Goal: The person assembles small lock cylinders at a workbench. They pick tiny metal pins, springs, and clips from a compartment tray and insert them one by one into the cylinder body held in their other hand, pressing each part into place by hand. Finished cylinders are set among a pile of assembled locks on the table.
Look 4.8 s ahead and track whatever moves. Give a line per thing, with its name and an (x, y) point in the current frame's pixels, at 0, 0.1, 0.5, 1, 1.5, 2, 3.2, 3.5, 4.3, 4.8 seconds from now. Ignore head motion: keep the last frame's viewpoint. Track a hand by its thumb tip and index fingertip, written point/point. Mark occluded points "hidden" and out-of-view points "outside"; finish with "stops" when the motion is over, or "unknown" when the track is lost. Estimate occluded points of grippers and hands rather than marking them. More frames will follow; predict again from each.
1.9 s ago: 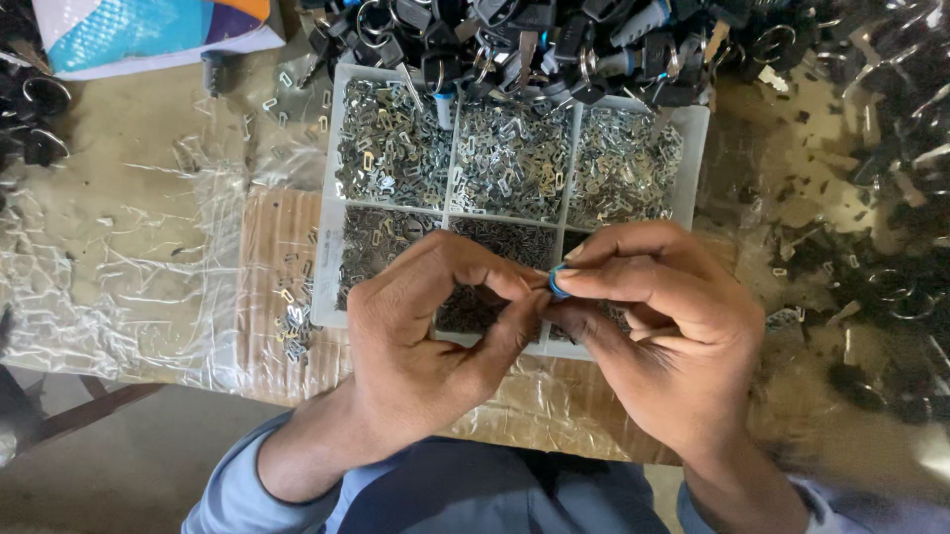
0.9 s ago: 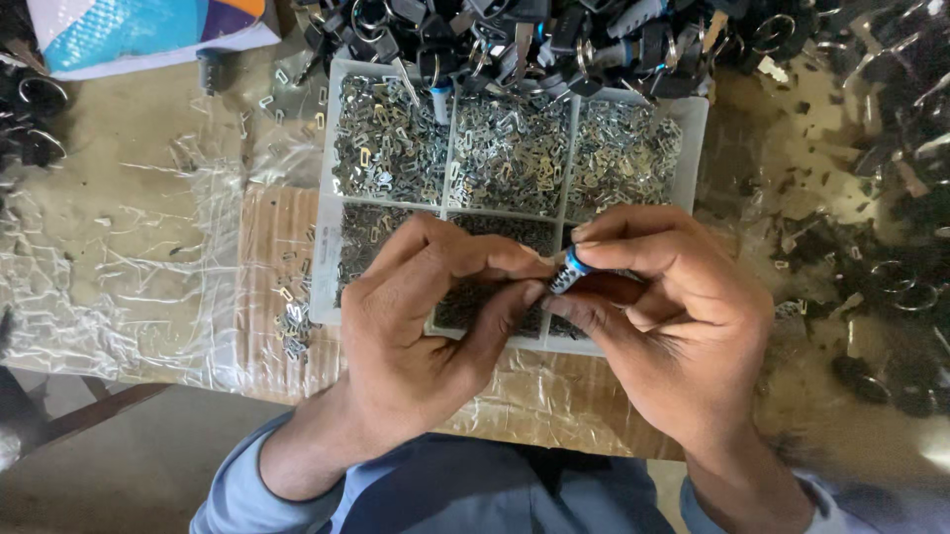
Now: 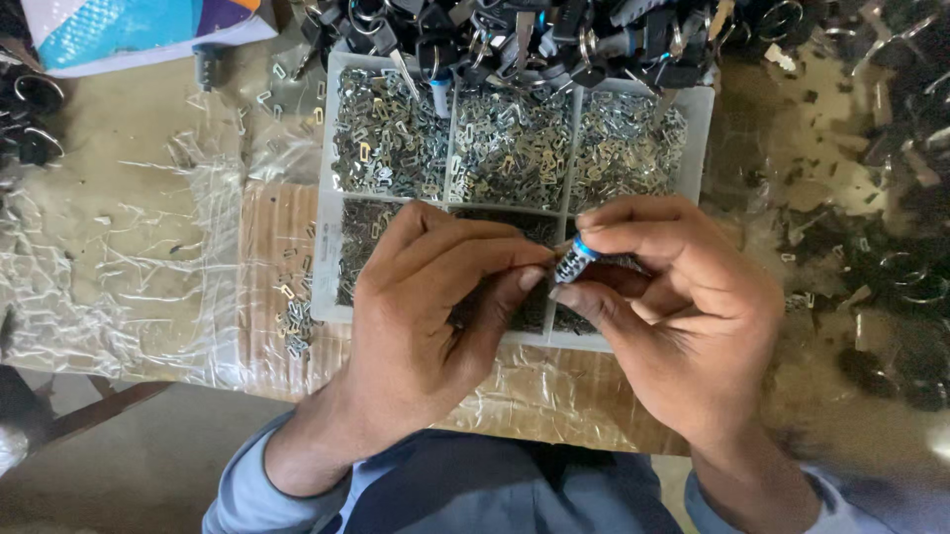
grey lock cylinder with blue ring: (573, 261) (574, 267) (575, 277) (574, 246) (563, 270) (564, 271) (581, 511) (603, 487) (751, 445) (504, 516)
pair of black-headed keys on a ring: hidden hidden hidden hidden hidden hidden hidden (853, 372) (723, 411) (723, 411)
left hand: (526, 275)/(534, 253) (534, 282)/(538, 260) (544, 295)/(540, 275) (490, 268)/(488, 247) (530, 281)/(507, 262) (515, 287)/(500, 274) (830, 116)/(861, 103) (773, 325)/(804, 320) (518, 441)/(538, 425) (386, 415)/(386, 394)
right hand: (572, 280)/(597, 238) (572, 284)/(593, 246) (570, 287)/(596, 268) (566, 275)/(592, 222) (567, 286)/(583, 254) (568, 287)/(584, 255) (578, 533)/(598, 497) (593, 513)/(620, 475) (726, 470)/(796, 427) outside/(506, 491)

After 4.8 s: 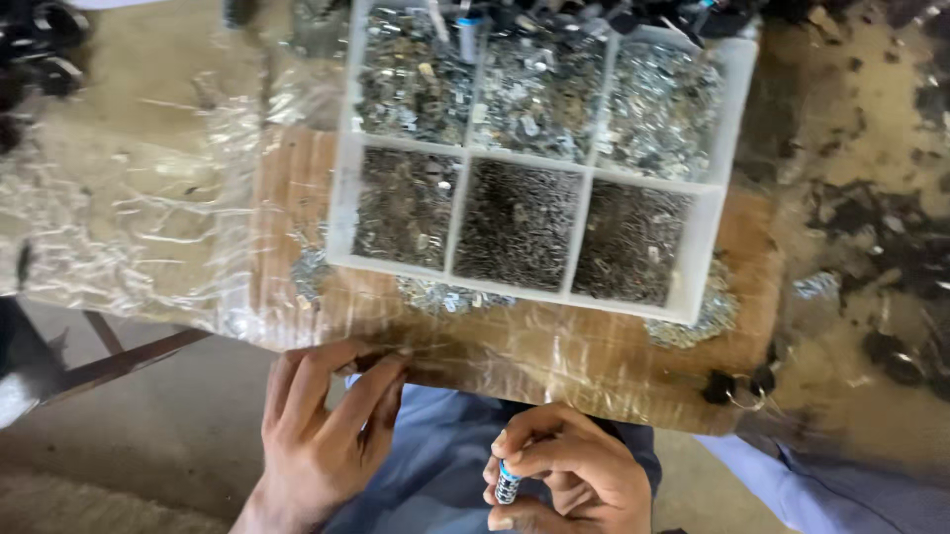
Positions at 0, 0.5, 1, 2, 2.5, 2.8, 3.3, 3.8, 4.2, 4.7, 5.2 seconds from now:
grey lock cylinder with blue ring: (506, 482) (508, 471) (530, 450) (543, 460) (559, 453) (571, 450) (523, 454) (522, 458) (543, 455) (587, 450) (629, 471)
left hand: (393, 376)/(394, 355) (388, 338)/(333, 270) (402, 391)/(392, 371) (499, 404)/(489, 344) (458, 399)/(456, 388) (547, 454)/(560, 436) (462, 422)/(459, 386) (395, 366)/(355, 305) (455, 421)/(472, 410) (569, 468)/(585, 446) (605, 389)/(624, 325)
right hand: (492, 508)/(510, 458) (491, 494)/(508, 454) (517, 473)/(534, 422) (527, 482)/(546, 431) (546, 478)/(573, 418) (556, 474)/(578, 426) (516, 476)/(527, 425) (511, 480)/(529, 430) (535, 479)/(554, 420) (574, 483)/(599, 432) (616, 493)/(643, 444)

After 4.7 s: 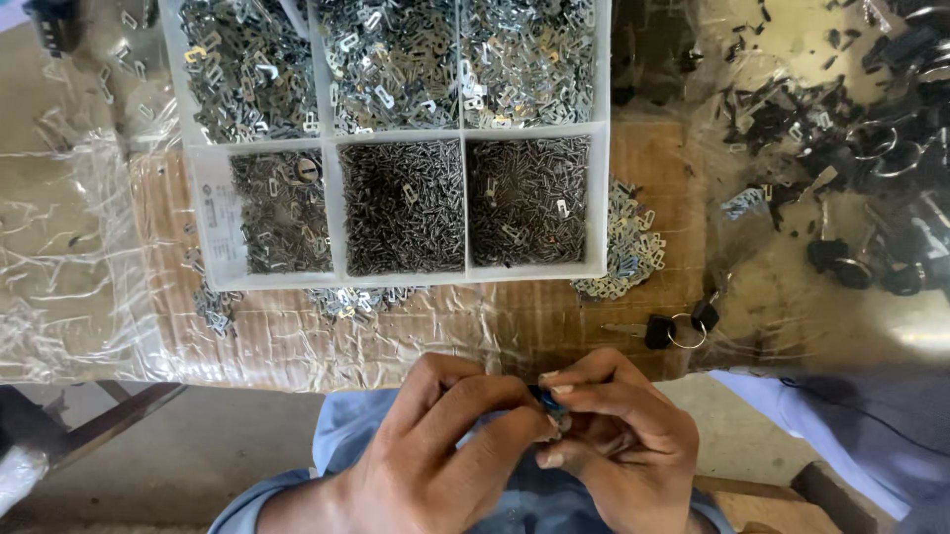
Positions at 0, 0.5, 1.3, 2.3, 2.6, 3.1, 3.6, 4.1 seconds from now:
grey lock cylinder with blue ring: (554, 415) (598, 428) (596, 441) (517, 407) (513, 430) (517, 423) (520, 424) (527, 408)
left hand: (525, 441)/(529, 419) (551, 354)/(553, 286) (554, 387)/(559, 318) (480, 438)/(482, 427) (472, 423)/(460, 372) (458, 374)/(423, 302) (462, 407)/(450, 340) (496, 449)/(494, 423)
right hand: (545, 451)/(563, 396) (589, 452)/(608, 399) (580, 468)/(608, 419) (517, 438)/(525, 390) (510, 447)/(516, 404) (515, 447)/(523, 399) (510, 446)/(522, 400) (526, 441)/(534, 387)

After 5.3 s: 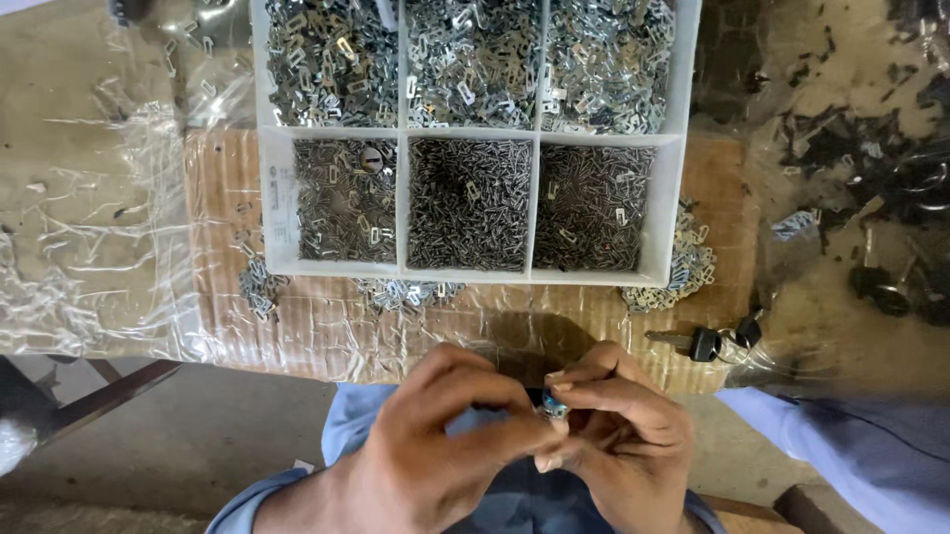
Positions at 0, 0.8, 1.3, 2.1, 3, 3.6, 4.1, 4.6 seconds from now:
grey lock cylinder with blue ring: (555, 411) (552, 412) (548, 416) hidden (518, 420) (531, 428) (529, 434) (510, 464)
pair of black-headed keys on a ring: (723, 341) (723, 341) (723, 341) (723, 341) (442, 430) (436, 430) (464, 440) (472, 477)
left hand: (524, 449)/(535, 430) (526, 466)/(528, 427) (531, 443)/(522, 425) (582, 464)/(551, 394) (480, 441)/(471, 412) (444, 429)/(441, 417) (449, 437)/(448, 419) (452, 483)/(473, 449)
right hand: (544, 449)/(558, 391) (543, 450)/(563, 395) (539, 462)/(554, 399) (554, 456)/(568, 428) (536, 435)/(550, 412) (528, 441)/(541, 429) (537, 426)/(549, 419) (517, 468)/(530, 427)

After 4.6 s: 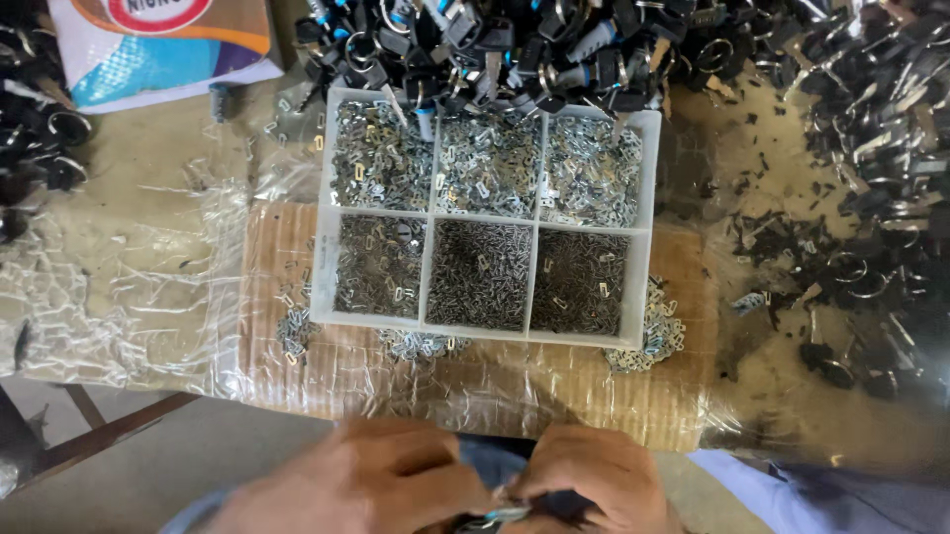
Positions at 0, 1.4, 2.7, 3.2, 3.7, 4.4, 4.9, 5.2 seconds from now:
handful of grey and blue lock cylinders: hidden hidden hidden hidden outside (586, 289) (597, 314) (594, 296)
right hand: (512, 519)/(524, 479) outside outside (635, 118)/(634, 107) (783, 62)/(758, 69) (894, 41)/(809, 41) (747, 165)/(669, 147) (716, 221)/(637, 171)

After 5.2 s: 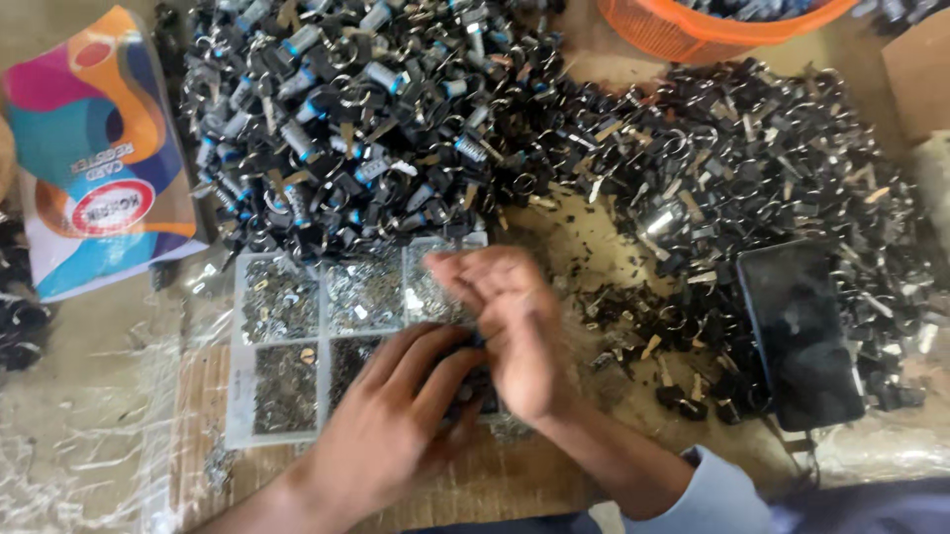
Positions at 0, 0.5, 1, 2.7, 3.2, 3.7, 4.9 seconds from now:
handful of grey and blue lock cylinders: hidden hidden hidden outside (257, 286) (289, 369) (294, 386)
left hand: (476, 413)/(477, 359) (663, 95)/outside (746, 70)/(714, 2) outside (317, 306)/(320, 266) (315, 355)/(297, 328) (287, 380)/(283, 346)
right hand: (533, 308)/(480, 278) (380, 351)/(381, 303) outside (471, 309)/(464, 293) (503, 246)/(490, 246) (534, 237)/(528, 241) (551, 227)/(542, 229)

